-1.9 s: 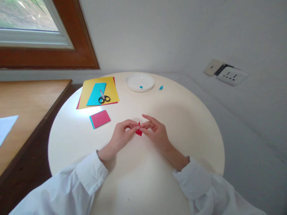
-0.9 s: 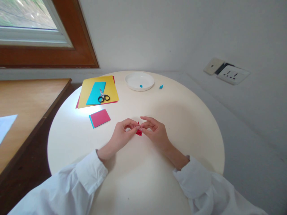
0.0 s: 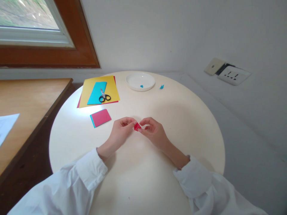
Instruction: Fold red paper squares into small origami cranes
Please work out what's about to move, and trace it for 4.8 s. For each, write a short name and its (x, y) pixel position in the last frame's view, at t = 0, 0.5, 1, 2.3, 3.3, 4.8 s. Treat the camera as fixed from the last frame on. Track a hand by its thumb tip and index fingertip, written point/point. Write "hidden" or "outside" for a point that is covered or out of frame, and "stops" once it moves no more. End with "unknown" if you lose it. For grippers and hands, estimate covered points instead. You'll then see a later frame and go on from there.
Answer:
right hand: (137, 128)/(140, 125) (137, 129)/(139, 130) (139, 126)/(141, 127) stops

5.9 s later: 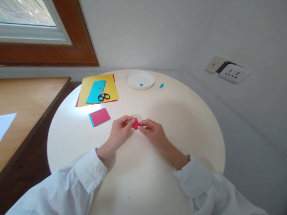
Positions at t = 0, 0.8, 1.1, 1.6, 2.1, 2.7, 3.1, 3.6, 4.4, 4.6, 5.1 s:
left hand: (136, 120)/(137, 122) (139, 123)/(140, 120) (139, 123)/(139, 117) (140, 123)/(141, 123) (142, 126)/(142, 126) (142, 126)/(142, 132) (141, 124)/(139, 131) (141, 125)/(140, 132) (137, 122)/(137, 127) (138, 123)/(138, 128) (138, 123)/(138, 130)
right hand: (138, 127)/(137, 126) (140, 125)/(139, 124) (140, 125)/(140, 125) (139, 125)/(143, 123) (141, 123)/(143, 124) (142, 123)/(142, 122) (142, 122)/(143, 123) (143, 121)/(143, 125) (139, 126)/(141, 133) (139, 127)/(142, 134) (138, 128)/(140, 136)

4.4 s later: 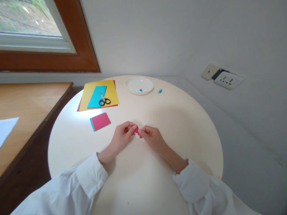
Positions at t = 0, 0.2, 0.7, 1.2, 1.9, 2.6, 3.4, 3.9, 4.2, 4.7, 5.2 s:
left hand: (136, 127)/(137, 131) (138, 127)/(138, 132) (138, 127)/(137, 134) (137, 125)/(135, 136) (138, 127)/(138, 136) (139, 128)/(137, 137) (139, 127)/(138, 130) (139, 128)/(137, 130) (139, 127)/(135, 128) (139, 127)/(138, 126) (139, 128)/(137, 133)
right hand: (139, 130)/(141, 138) (139, 131)/(141, 139) (138, 133)/(140, 141) (140, 129)/(142, 136) (143, 128)/(139, 126) (142, 128)/(141, 131) (142, 127)/(140, 129) (142, 129)/(141, 129) (141, 128)/(144, 127) (142, 129)/(145, 128) (139, 130)/(143, 130)

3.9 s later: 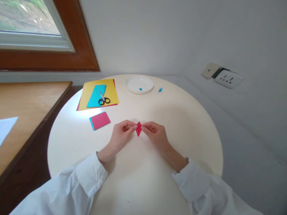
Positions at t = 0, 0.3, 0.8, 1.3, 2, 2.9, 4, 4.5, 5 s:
left hand: (138, 127)/(137, 129) (138, 126)/(135, 128) (139, 126)/(138, 125) (139, 127)/(137, 132) (137, 125)/(130, 128) (140, 127)/(140, 127) (135, 126)/(138, 127) (140, 128)/(140, 125) (139, 128)/(139, 125)

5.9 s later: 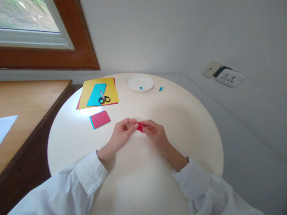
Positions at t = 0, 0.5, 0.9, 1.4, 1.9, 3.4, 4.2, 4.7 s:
left hand: (139, 125)/(139, 124) (141, 126)/(140, 124) (140, 127)/(139, 126) (139, 126)/(138, 127) (139, 126)/(135, 126) (139, 127)/(138, 131) (140, 126)/(139, 129) (138, 126)/(137, 127)
right hand: (141, 127)/(138, 125) (142, 126)/(140, 126) (141, 127)/(140, 126) (142, 126)/(140, 125) (141, 126)/(141, 126) (139, 129)/(139, 128) (137, 130)/(138, 135) (137, 131)/(138, 135)

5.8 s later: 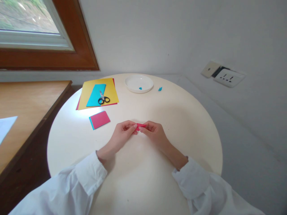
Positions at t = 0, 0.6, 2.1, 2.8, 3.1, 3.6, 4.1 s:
left hand: (139, 125)/(139, 129) (142, 128)/(140, 135) (140, 128)/(140, 127) (140, 127)/(139, 126) (139, 127)/(139, 127) (138, 127)/(137, 128) (138, 126)/(135, 129)
right hand: (139, 128)/(141, 131) (142, 125)/(145, 134) (143, 122)/(144, 129) (140, 126)/(141, 126) stops

